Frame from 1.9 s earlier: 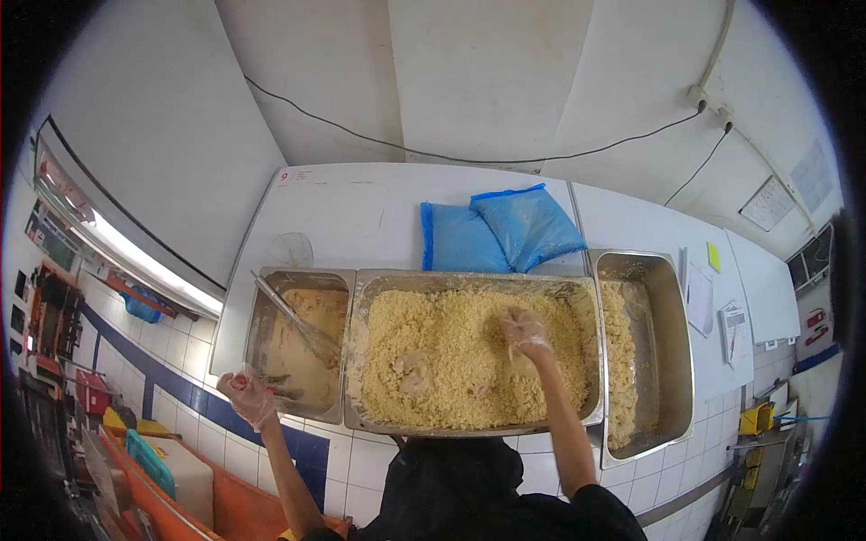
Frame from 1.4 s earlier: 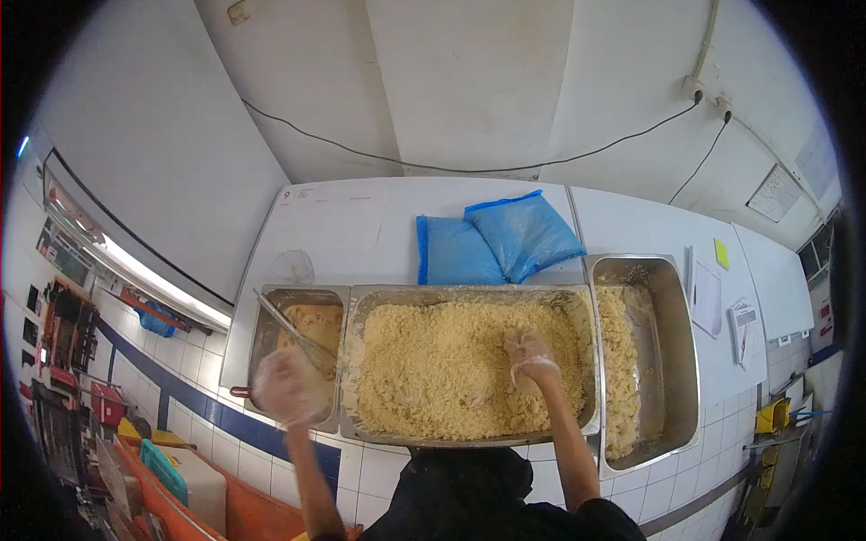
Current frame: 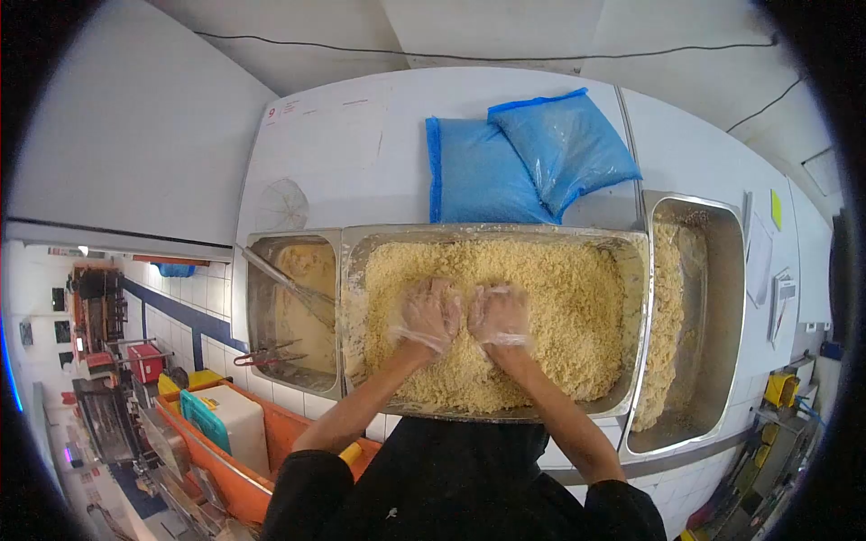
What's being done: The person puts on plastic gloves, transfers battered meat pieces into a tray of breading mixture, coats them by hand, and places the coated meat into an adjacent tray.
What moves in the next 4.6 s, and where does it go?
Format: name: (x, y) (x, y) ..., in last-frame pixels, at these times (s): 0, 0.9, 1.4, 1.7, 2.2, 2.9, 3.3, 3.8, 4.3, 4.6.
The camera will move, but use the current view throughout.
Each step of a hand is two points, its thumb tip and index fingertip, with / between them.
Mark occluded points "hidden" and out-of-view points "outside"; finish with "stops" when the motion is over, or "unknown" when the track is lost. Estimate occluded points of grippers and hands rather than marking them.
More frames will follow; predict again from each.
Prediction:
battered meat piece: hidden (437, 269) hidden hidden hidden hidden hidden (449, 300) (454, 263) (533, 232)
battered meat piece: hidden (510, 289) hidden hidden hidden hidden hidden hidden (544, 307) (575, 352)
left hand: (458, 298)/(451, 279) (448, 333)/(435, 277) (448, 350)/(429, 353) (448, 309)/(435, 311) (487, 307)/(469, 283) (484, 271)/(470, 263) (462, 286)/(451, 272) (458, 321)/(435, 314) (455, 330)/(451, 307) (527, 295)/(543, 271)
right hand: (473, 302)/(486, 289) (498, 320)/(513, 277) (485, 355)/(506, 345) (511, 298)/(507, 292) (485, 305)/(491, 280) (482, 281)/(493, 264) (482, 284)/(493, 265) (512, 305)/(518, 293) (540, 335)/(543, 291) (588, 370)/(603, 314)

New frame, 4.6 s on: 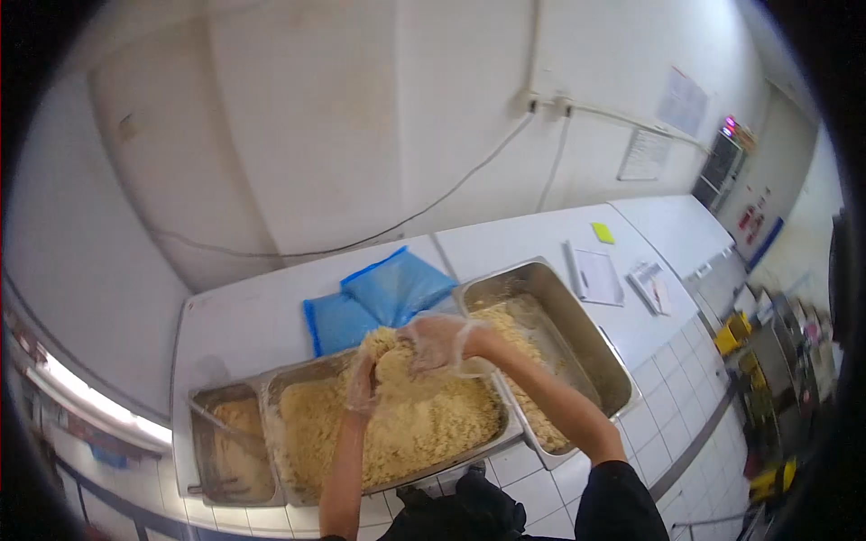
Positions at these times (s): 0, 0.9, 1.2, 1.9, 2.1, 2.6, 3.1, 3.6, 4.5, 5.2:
red-handled metal tongs: (214, 487) (214, 487) (214, 487) (214, 487) (214, 487) (223, 487) (224, 463) (203, 443) (187, 465) (270, 482)
battered meat piece: (380, 344) (489, 291) (502, 302) hidden hidden hidden hidden hidden hidden hidden
battered meat piece: (396, 365) (490, 342) hidden hidden hidden hidden hidden hidden hidden hidden
battered meat piece: hidden hidden hidden hidden hidden hidden hidden (240, 457) (236, 466) (343, 431)
left hand: (368, 358)/(379, 350) (495, 291)/(487, 293) (497, 309)/(488, 295) (438, 367)/(425, 348) (366, 395)/(352, 375) (189, 468)/(185, 474) (201, 438)/(201, 451) (173, 418)/(184, 434) (141, 437)/(151, 445) (248, 464)/(249, 464)
right hand: (411, 372)/(406, 342) (488, 330)/(487, 328) (499, 335)/(496, 331) (439, 388)/(437, 376) (372, 434)/(373, 428) (393, 421)/(394, 420) (441, 411)/(448, 412) (442, 412)/(451, 418) (456, 411)/(460, 413) (448, 411)/(450, 414)

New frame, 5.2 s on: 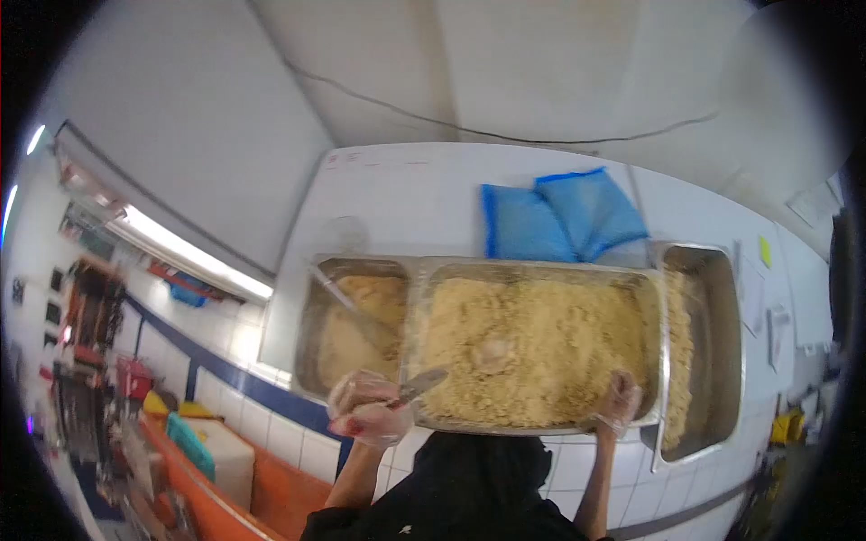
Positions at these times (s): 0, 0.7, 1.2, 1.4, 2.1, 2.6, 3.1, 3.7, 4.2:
red-handled metal tongs: (392, 400) (302, 342) (315, 363) (313, 348) (297, 345) (311, 336) (284, 340) (394, 362) (303, 363)
battered meat piece: hidden hidden hidden hidden hidden (351, 364) (344, 343) (502, 321) (502, 321)
left hand: (398, 403)/(395, 398) (277, 307)/(283, 326) (290, 334)/(297, 351) (282, 317)/(289, 337) (279, 320)/(284, 340) (286, 306)/(292, 318) (226, 330)/(251, 337) (373, 383)/(376, 372) (282, 352)/(273, 356)
right hand: (616, 378)/(614, 381) (615, 382)/(619, 379) (616, 379)/(618, 378) (615, 381)/(618, 379) (616, 381)/(618, 380) (616, 384)/(617, 382) (614, 380)/(614, 380) (617, 378)/(617, 383) (594, 357)/(595, 354)

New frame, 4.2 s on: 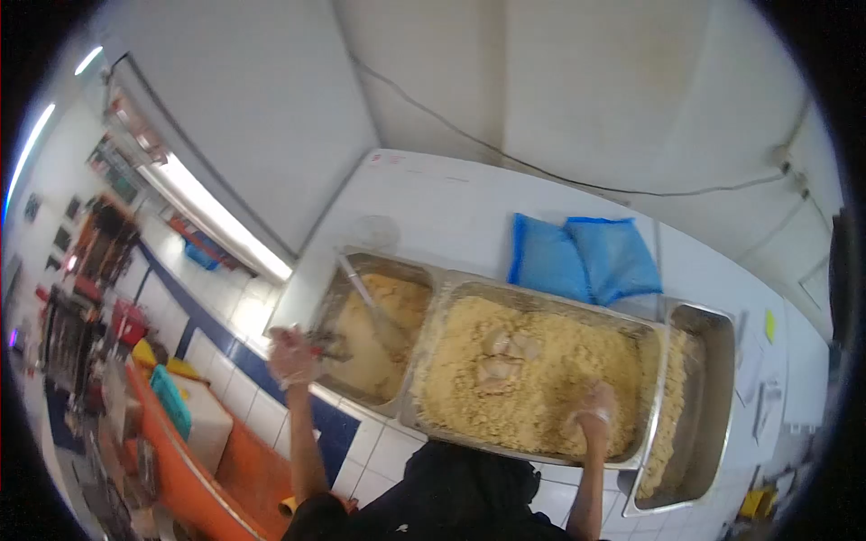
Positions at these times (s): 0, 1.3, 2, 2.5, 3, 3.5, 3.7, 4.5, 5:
battered meat piece: (511, 345) hidden hidden hidden hidden hidden (561, 359) hidden hidden
left hand: (296, 331)/(286, 333) (526, 411)/(507, 416) (506, 371)/(493, 352) (541, 364)/(540, 339) (534, 342)/(527, 332) (519, 376)/(510, 358) (505, 348)/(498, 337) (538, 356)/(527, 369) (543, 362)/(533, 353)
right hand: (590, 396)/(591, 394) (545, 419)/(547, 403) (513, 360)/(514, 351) (546, 360)/(552, 342) (544, 347)/(547, 333) (562, 365)/(552, 363) (566, 362)/(566, 356) (571, 371)/(563, 376) (544, 375)/(549, 359)

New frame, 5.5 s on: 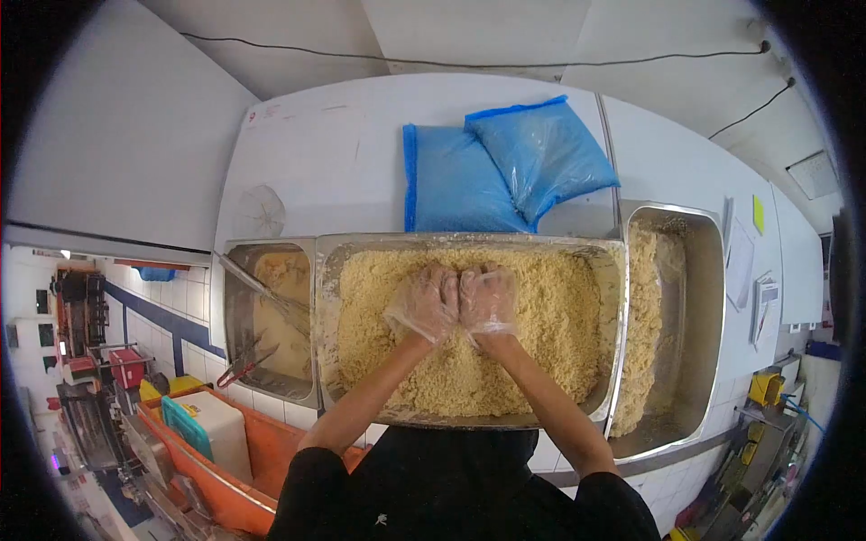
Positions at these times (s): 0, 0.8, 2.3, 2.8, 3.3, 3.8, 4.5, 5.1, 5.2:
battered meat piece: hidden (439, 335) (554, 349) (533, 348) (650, 277) (662, 254) hidden hidden hidden
battered meat piece: hidden hidden (667, 274) (630, 248) (653, 251) hidden hidden hidden hidden
left hand: (455, 280)/(446, 274) (441, 331)/(413, 333) (550, 352)/(541, 330) (532, 341)/(511, 314) (661, 287)/(639, 261) (656, 261)/(657, 233) (634, 403)/(634, 392) (405, 368)/(385, 321) (376, 366)/(363, 316)
right hand: (466, 295)/(472, 276) (491, 314)/(496, 298) (662, 292)/(662, 278) (621, 248)/(621, 233) (632, 285)/(628, 264) (648, 296)/(651, 276) (681, 353)/(648, 310) (407, 409)/(411, 394) (393, 407)/(395, 394)

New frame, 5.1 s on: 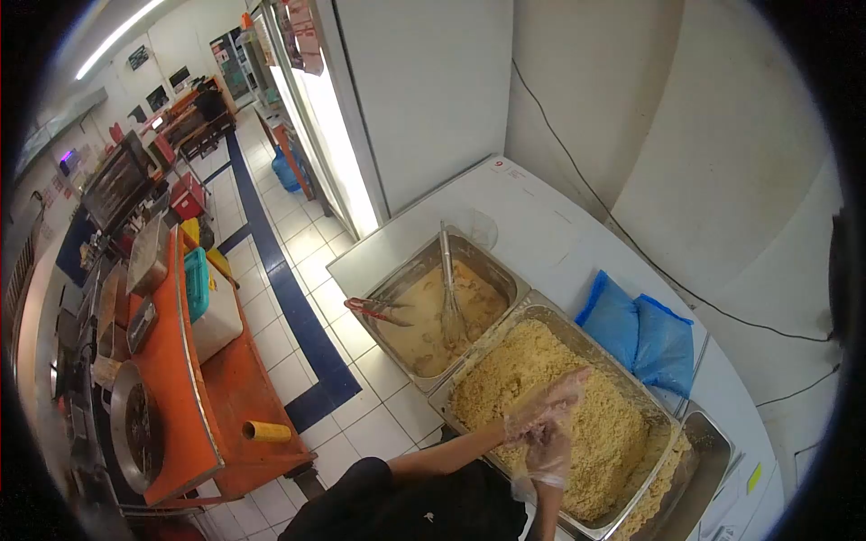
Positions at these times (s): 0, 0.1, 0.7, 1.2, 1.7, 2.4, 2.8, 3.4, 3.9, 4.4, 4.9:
red-handled metal tongs: (376, 310) (376, 310) (379, 309) (405, 271) (421, 285) (423, 273) (395, 283) (384, 272) (397, 286) (395, 282) (459, 351)
battered meat piece: hidden hidden hidden hidden hidden hidden hidden (415, 315) (411, 326) (415, 324) (528, 352)
left hand: (574, 400)/(582, 366) (566, 386)/(573, 354) (374, 296)/(364, 293) (418, 253)/(417, 259) (434, 266)/(422, 278) (442, 249)/(428, 260) (420, 259)/(402, 274) (387, 236)/(379, 251) (404, 251)/(397, 268) (402, 248)/(392, 262) (482, 334)/(480, 322)
right hand: (533, 434)/(539, 427) (516, 429)/(520, 421) (581, 430)/(586, 442) (603, 481)/(603, 489) (600, 489)/(602, 497) (604, 492)/(608, 500) (601, 490)/(605, 495) (604, 491)/(606, 498) stops

